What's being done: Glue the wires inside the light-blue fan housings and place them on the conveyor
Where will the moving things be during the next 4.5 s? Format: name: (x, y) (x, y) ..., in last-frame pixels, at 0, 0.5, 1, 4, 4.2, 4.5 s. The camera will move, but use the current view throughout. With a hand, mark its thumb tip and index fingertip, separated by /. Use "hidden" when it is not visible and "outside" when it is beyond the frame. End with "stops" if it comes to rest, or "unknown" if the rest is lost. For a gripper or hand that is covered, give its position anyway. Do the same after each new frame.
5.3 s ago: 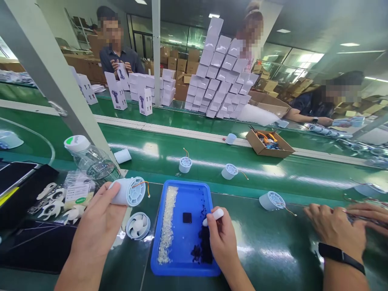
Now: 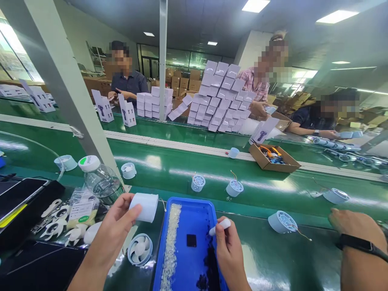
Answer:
light-blue fan housing: (144, 208) (143, 207) (149, 207) hidden (205, 249) (189, 183)
white glue tube: (220, 227) (218, 231) (216, 234) hidden (185, 278) (197, 227)
left hand: (141, 201)/(140, 198) (136, 199)/(139, 194) (137, 196)/(141, 190) unknown
right hand: (219, 224)/(216, 225) (216, 229)/(213, 230) (214, 232)/(211, 235) (347, 246)/(347, 255) (293, 243)/(275, 250) (199, 232)/(192, 225)

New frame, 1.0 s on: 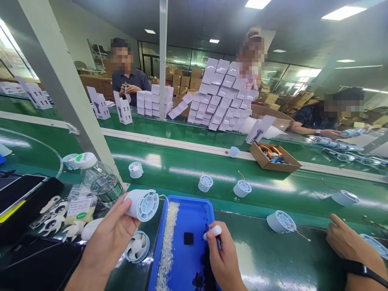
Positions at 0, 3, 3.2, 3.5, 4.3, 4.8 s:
light-blue fan housing: (142, 205) hidden (193, 249) (185, 181) (193, 189) (193, 189)
light-blue fan housing: (136, 170) (136, 170) (136, 170) (136, 170) (156, 177) (146, 204)
white glue tube: (213, 233) hidden (180, 276) (193, 226) (190, 239) (189, 240)
right hand: (211, 230)/(207, 233) (345, 246)/(344, 255) (289, 243)/(271, 250) (195, 231)/(189, 224) (191, 236)/(187, 235) (185, 235)/(185, 242)

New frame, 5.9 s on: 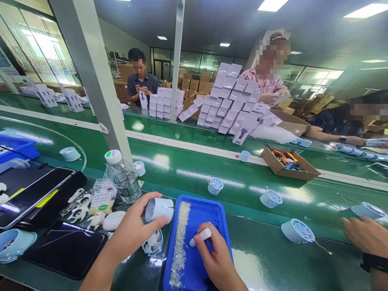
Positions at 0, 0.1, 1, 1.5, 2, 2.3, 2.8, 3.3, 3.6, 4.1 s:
light-blue fan housing: (159, 211) (159, 212) (163, 216) (164, 218) (163, 217) (161, 218) (162, 211) (156, 212) (160, 209) (164, 214)
white glue tube: (201, 237) (201, 239) (204, 239) (201, 244) (206, 247) (207, 246) (233, 215) (228, 210) (216, 226) (221, 214)
left hand: (167, 213)/(161, 197) (167, 212)/(161, 197) (170, 217)/(164, 201) (171, 217)/(163, 201) (170, 216)/(161, 200) (168, 216)/(160, 201) (166, 208)/(151, 197) (156, 204)/(150, 200) (154, 198)/(158, 193) (159, 204)/(160, 199)
right hand: (197, 235)/(198, 242) (198, 235)/(199, 243) (201, 236)/(201, 244) (196, 244)/(198, 249) (204, 246)/(203, 250) (206, 245)/(205, 251) (232, 215)/(228, 217) (226, 210)/(222, 213) (212, 224)/(209, 226) (222, 210)/(216, 209)

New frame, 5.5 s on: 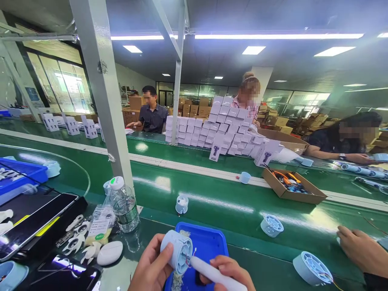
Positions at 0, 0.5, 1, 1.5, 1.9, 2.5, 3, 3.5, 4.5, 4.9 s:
light-blue fan housing: (176, 251) (187, 229) (194, 216) (198, 208) (202, 208) (215, 208) stops
light-blue fan housing: (182, 205) (182, 205) (182, 205) (191, 200) (199, 196) (168, 217) (161, 227) (162, 235) (162, 241) (161, 244)
white glue tube: hidden hidden (193, 290) (214, 272) (207, 275) (209, 281) (219, 276) outside (223, 282) (212, 250)

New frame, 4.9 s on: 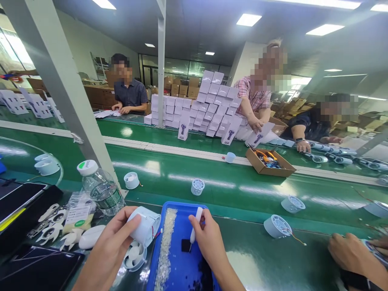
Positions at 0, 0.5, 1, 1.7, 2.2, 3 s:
light-blue fan housing: (144, 226) (143, 232) (145, 232) (143, 231) (137, 235) (139, 233)
white glue tube: (196, 224) (208, 237) (203, 242) (198, 248) stops
left hand: (142, 212)/(143, 222) (141, 217)/(143, 224) (143, 217)/(144, 227) (144, 217)/(141, 229) (138, 221)/(137, 232) (139, 218)/(138, 230)
right hand: (192, 215)/(198, 224) (206, 232)/(202, 229) (203, 241)/(198, 238) (195, 248)/(192, 251) (200, 244)/(196, 242) (196, 246)/(193, 248)

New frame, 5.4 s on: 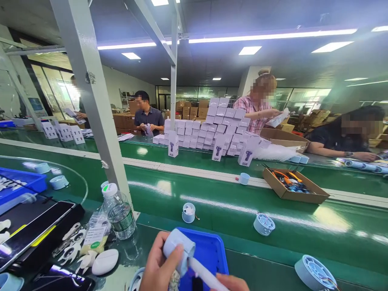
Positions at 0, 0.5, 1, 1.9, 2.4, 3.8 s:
light-blue fan housing: (179, 250) (191, 240) (200, 214) (190, 215) stops
light-blue fan housing: (189, 213) (189, 213) (175, 217) (152, 225) (151, 238) (158, 252)
white glue tube: hidden (197, 276) (206, 278) (214, 279) (210, 275) (219, 270)
left hand: (180, 240)/(179, 247) (183, 228)/(187, 225) (203, 213)/(202, 204) (148, 215)/(147, 223) (152, 228)/(148, 232) (160, 240)/(159, 245)

